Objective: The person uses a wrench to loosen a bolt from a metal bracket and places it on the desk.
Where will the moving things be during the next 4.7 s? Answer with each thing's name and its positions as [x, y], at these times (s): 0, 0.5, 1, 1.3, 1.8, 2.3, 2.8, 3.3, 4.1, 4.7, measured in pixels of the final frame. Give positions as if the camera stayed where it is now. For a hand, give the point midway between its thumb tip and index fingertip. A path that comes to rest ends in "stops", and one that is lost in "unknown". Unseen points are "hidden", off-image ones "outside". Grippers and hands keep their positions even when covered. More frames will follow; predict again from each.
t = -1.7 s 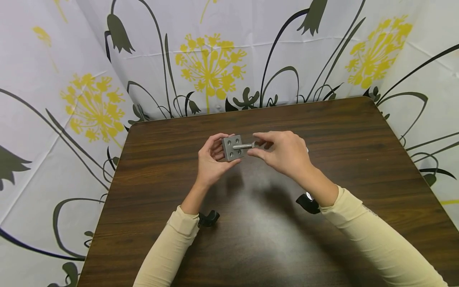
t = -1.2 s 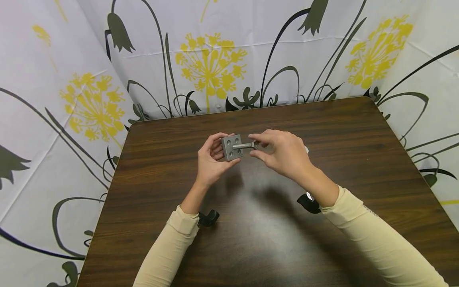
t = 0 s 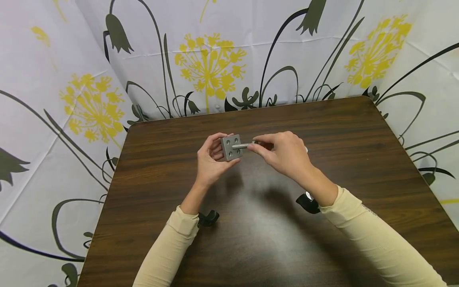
square metal bracket with holes: [232, 147] [231, 147] [231, 147] [230, 147] [231, 147] [231, 146] [229, 145] [228, 150] [235, 163] [236, 166]
silver metal bolt: [242, 146] [241, 145] [242, 146] [242, 144] [241, 146] [241, 146] [248, 140] [270, 136] [275, 160] [273, 162]
left hand: [224, 148] [224, 148] [224, 148] [223, 148] [223, 148] [223, 147] [220, 146] [221, 152] [229, 163] [230, 166]
right hand: [242, 144] [241, 143] [242, 147] [242, 144] [240, 145] [241, 150] [247, 150] [263, 151] [266, 169] [264, 172]

